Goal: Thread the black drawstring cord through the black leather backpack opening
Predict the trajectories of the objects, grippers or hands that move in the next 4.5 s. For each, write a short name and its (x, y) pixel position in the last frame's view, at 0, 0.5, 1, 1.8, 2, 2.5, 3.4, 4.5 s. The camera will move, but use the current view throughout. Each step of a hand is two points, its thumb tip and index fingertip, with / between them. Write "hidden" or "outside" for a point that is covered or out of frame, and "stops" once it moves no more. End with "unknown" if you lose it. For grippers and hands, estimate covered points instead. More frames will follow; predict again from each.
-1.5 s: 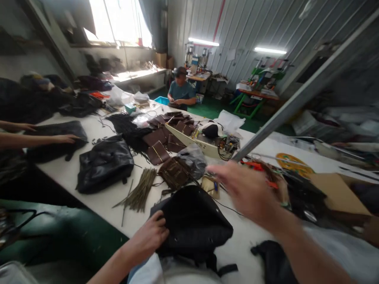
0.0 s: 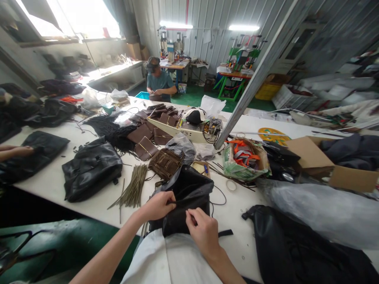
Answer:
black leather backpack with eyelets: (182, 201) (183, 202) (183, 203) (179, 210) (182, 210) (182, 211) (186, 200) (182, 196)
black drawstring cord: (219, 197) (217, 198) (218, 200) (234, 226) (227, 234) (219, 219) (223, 214) (204, 205)
left hand: (173, 206)/(173, 205) (171, 210)/(172, 210) (175, 218)/(177, 215) (161, 221)/(165, 224) (164, 219)/(166, 226) (164, 215)/(162, 214) (182, 200)/(175, 207) (187, 198)/(185, 197)
right hand: (190, 213)/(188, 215) (186, 213)/(183, 214) (181, 218)/(177, 220) (250, 229)/(250, 224) (248, 251)/(248, 243) (214, 214)/(214, 214) (226, 210)/(226, 210) (202, 204)/(197, 200)

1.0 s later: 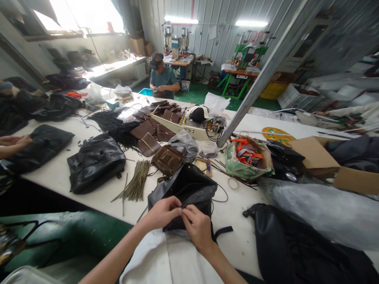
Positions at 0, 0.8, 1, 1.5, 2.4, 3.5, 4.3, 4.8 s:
black leather backpack with eyelets: (185, 197) (180, 205) (184, 205) (183, 206) (188, 196) (184, 191) (186, 193) (190, 198)
black drawstring cord: (220, 196) (234, 222) (227, 230) (219, 215) (223, 210) (205, 201) (214, 190) (214, 195)
left hand: (177, 211)/(179, 209) (163, 215)/(167, 218) (165, 213)/(167, 219) (165, 209)/(164, 208) (183, 195)/(177, 201) (189, 194)/(187, 192) (188, 203)/(187, 203) (189, 209)/(189, 211)
right hand: (183, 212)/(179, 214) (250, 225)/(250, 221) (248, 246)/(248, 239) (215, 210)/(215, 210) (226, 206)/(226, 207) (203, 200)/(199, 196) (216, 191)/(211, 185) (220, 192)/(218, 200)

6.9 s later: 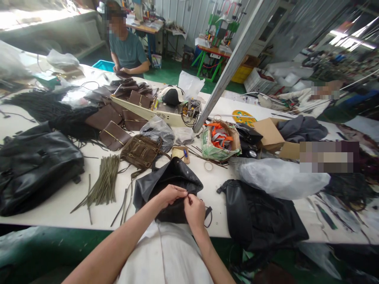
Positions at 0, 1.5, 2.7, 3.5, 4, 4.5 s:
black leather backpack with eyelets: (168, 191) (173, 204) stops
black drawstring cord: (188, 196) (218, 151) (190, 138) (216, 98) (203, 118) (199, 113)
left hand: (191, 194)/(187, 192) (264, 108)/(234, 118) (192, 142)/(199, 131) unknown
right hand: (189, 196)/(186, 203) (202, 169)/(200, 140) (200, 148)/(185, 141) (206, 128)/(192, 126) (199, 135)/(188, 129) (211, 126)/(201, 125)

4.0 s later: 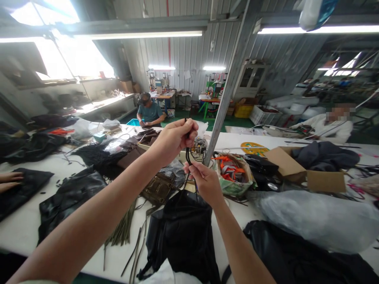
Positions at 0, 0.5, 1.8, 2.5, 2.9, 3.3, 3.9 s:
black leather backpack with eyelets: (181, 237) (181, 237) (181, 237) (171, 219) stops
black drawstring cord: (188, 156) (189, 153) (176, 173) (173, 198) (179, 186) (165, 212) (164, 213)
left hand: (193, 120)/(195, 129) (188, 124)/(191, 130) (179, 148)/(186, 150) (169, 219)/(163, 211) (160, 210)/(163, 210) (161, 218)/(162, 213) (160, 219)/(161, 212)
right hand: (190, 166)/(185, 163) (200, 160)/(196, 160) (175, 161)/(177, 158) (173, 196)/(173, 199) (186, 170)/(188, 169) (167, 206)/(167, 210) (165, 209)/(166, 214)

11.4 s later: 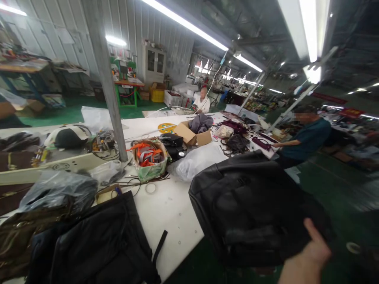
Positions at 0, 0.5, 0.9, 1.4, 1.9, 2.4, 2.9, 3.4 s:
black leather backpack with eyelets: (95, 246) (95, 246) (95, 246) (95, 246) (95, 246) (65, 253) (62, 259) (72, 270)
black drawstring cord: hidden hidden hidden outside (43, 213) (19, 267) (33, 262) outside
black leather backpack: hidden (209, 218) (200, 206) (189, 192) stops

